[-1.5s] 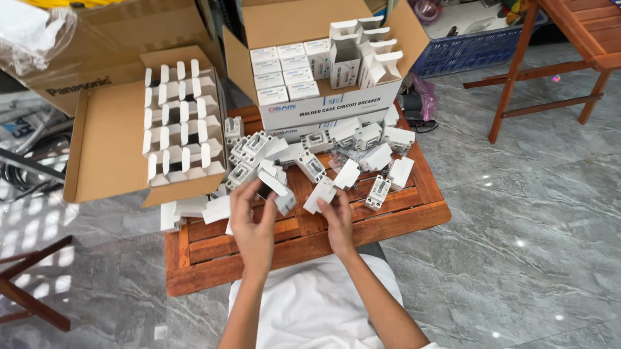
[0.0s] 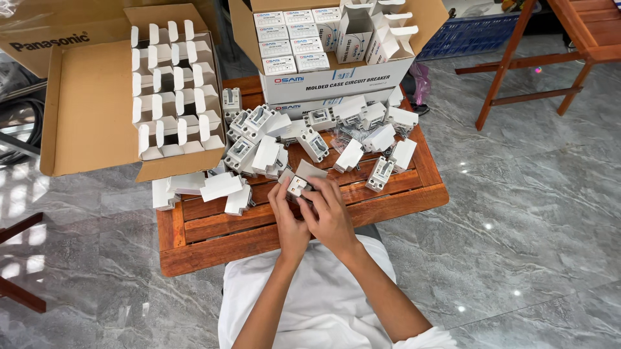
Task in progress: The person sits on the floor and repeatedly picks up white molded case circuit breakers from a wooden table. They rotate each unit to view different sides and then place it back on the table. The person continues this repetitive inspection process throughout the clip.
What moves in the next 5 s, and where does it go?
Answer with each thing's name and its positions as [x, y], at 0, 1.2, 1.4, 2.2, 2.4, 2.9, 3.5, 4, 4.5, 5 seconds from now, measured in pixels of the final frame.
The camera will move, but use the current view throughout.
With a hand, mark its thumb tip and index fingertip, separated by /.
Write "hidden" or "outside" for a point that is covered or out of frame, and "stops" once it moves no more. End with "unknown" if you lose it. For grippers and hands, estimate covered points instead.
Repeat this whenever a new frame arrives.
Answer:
white circuit breaker: [298, 187] [308, 195] [309, 195] [308, 195] [307, 196] [308, 195] [309, 193] [312, 193] hidden hidden
small white breaker box: [302, 186] [312, 196] stops
small clear bag of screws: hidden [365, 131] [374, 130] [343, 166] [327, 186] [323, 199] hidden hidden hidden hidden
left hand: [316, 202]/[287, 178] [324, 208]/[296, 186] [324, 208]/[295, 186] [324, 207]/[290, 181] [325, 209]/[289, 181] [323, 210]/[288, 182] [319, 208]/[289, 182] [316, 205]/[306, 190] stops
right hand: [299, 198]/[303, 191] [357, 129]/[361, 133] [370, 132]/[369, 131] [343, 180]/[344, 170] [326, 198]/[325, 187] [327, 197]/[320, 193] [325, 203]/[317, 189] [340, 198]/[340, 181] [323, 198]/[327, 198] [319, 195]/[315, 190]

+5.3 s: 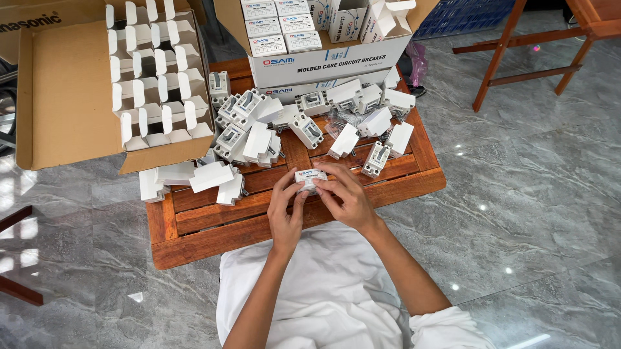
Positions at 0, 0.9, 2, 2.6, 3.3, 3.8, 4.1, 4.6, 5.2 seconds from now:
small white breaker box: [310, 180] [308, 124] outside [324, 17] stops
white circuit breaker: hidden hidden hidden hidden hidden [270, 171] [289, 174] stops
left hand: [304, 191]/[304, 181] [322, 139]/[296, 115] [323, 3]/outside outside [260, 129]/[234, 105] [262, 169]/[254, 139] [270, 157]/[293, 148] [278, 153]/[298, 147] [278, 155]/[297, 147]
right hand: [316, 188]/[312, 182] [336, 182]/[346, 162] [341, 177]/[338, 174] [343, 180]/[338, 176] [336, 183]/[333, 178] [335, 184]/[333, 179] [336, 179]/[332, 169] [292, 182]/[294, 151] [294, 183]/[294, 157]

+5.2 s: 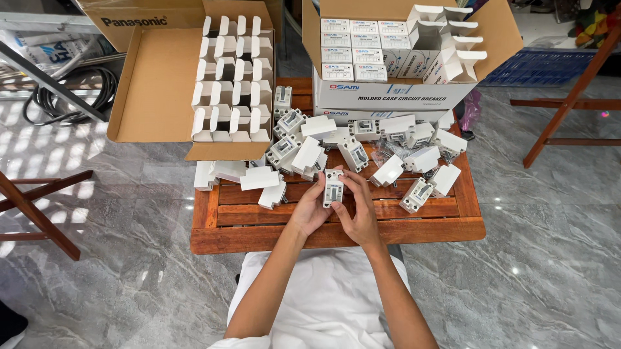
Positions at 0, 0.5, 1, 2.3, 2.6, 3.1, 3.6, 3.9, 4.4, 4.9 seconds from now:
left hand: [323, 170]/[341, 166] [325, 173]/[342, 168] [329, 177]/[342, 170] [321, 173]/[338, 167] [317, 169]/[333, 164] [314, 168]/[331, 164] [318, 167]/[334, 163] [318, 166]/[332, 162] [319, 165]/[330, 158] [318, 169]/[333, 164]
right hand: [334, 199]/[339, 175] [338, 196]/[341, 178] [346, 192]/[344, 180] [336, 201]/[339, 173] [327, 201]/[328, 176] [324, 198]/[325, 175] [327, 197]/[329, 176] [326, 195]/[329, 174] [338, 187]/[341, 167] [338, 193]/[340, 171]

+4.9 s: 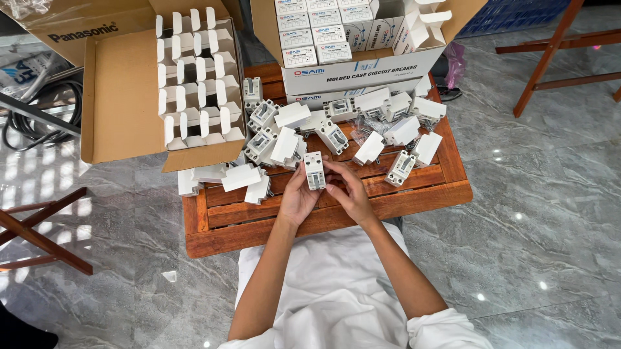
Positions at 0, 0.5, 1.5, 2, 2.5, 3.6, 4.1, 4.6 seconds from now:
white circuit breaker: [314, 171] [315, 172] [322, 171] [325, 165] [323, 166] [326, 164] [321, 170] [321, 170]
left hand: [303, 161]/[317, 154] [304, 164]/[318, 158] [308, 165]/[317, 159] [315, 170]/[314, 152] [313, 171]/[312, 155] [314, 169]/[317, 157] stops
right hand: [325, 184]/[324, 162] [331, 178]/[324, 160] [330, 178]/[323, 162] [337, 173]/[337, 153] [336, 174]/[333, 156] [342, 164]/[342, 146] [336, 167]/[328, 149] [335, 171]/[329, 151]

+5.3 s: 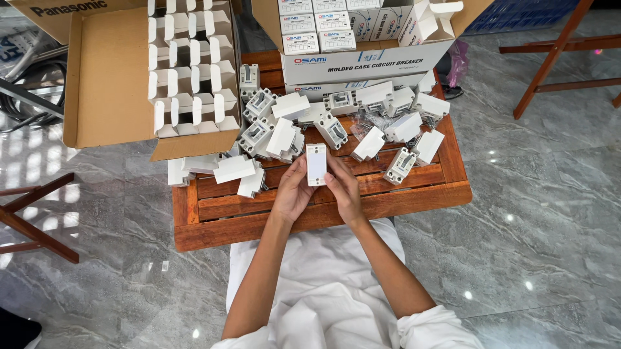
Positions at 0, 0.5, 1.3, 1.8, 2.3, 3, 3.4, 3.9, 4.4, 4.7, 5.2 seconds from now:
white circuit breaker: [316, 165] [313, 168] [314, 169] [327, 177] [326, 182] [311, 182] [304, 185] [312, 178] [316, 178] [312, 183] [337, 177]
left hand: [303, 160]/[312, 152] [300, 172]/[301, 157] [309, 185]/[298, 161] [326, 191]/[315, 183] [327, 195]/[311, 187] [297, 182]/[296, 164] [290, 180]/[298, 167] [297, 181]/[298, 168] [305, 189]/[292, 166] [301, 189]/[285, 166] [336, 148]/[337, 132]
right hand: [328, 172]/[323, 148] [334, 171]/[329, 155] [327, 180]/[325, 161] [340, 172]/[337, 154] [341, 174]/[334, 167] [329, 187]/[319, 167] [320, 194]/[314, 169] [322, 192]/[320, 162] [324, 188]/[327, 157] [311, 201]/[318, 169] [331, 188]/[341, 167]

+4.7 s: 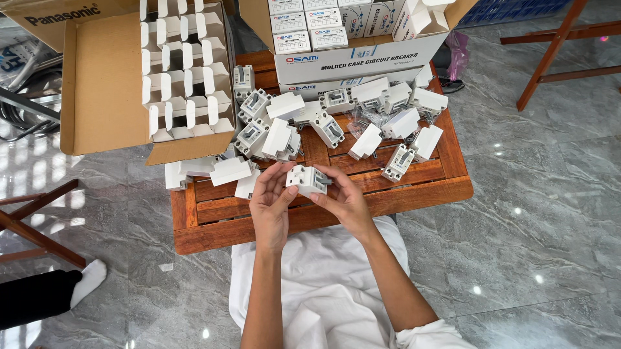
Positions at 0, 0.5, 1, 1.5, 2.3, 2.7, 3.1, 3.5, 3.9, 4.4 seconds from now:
white circuit breaker: [308, 180] [334, 174] [360, 166] [375, 160] [386, 164] [312, 188] [329, 182] [317, 188] [314, 190] [315, 195]
small white breaker box: hidden hidden outside outside [330, 139] [323, 162] [315, 186] [318, 192] stops
left hand: [297, 186]/[281, 163] [330, 144]/[330, 127] [390, 5]/outside outside [311, 140]/[318, 127] [302, 185]/[312, 174] [295, 183]/[311, 175] [296, 183]/[314, 170] [300, 185]/[311, 169] [312, 193]/[312, 173]
right hand: [308, 198]/[313, 165] [327, 184]/[337, 163] [354, 175]/[365, 155] [369, 167]/[379, 150] [381, 177]/[398, 157] [316, 203]/[326, 174] [325, 200]/[335, 172] [319, 204]/[317, 176] [321, 205]/[320, 181] [361, 137]/[360, 134]

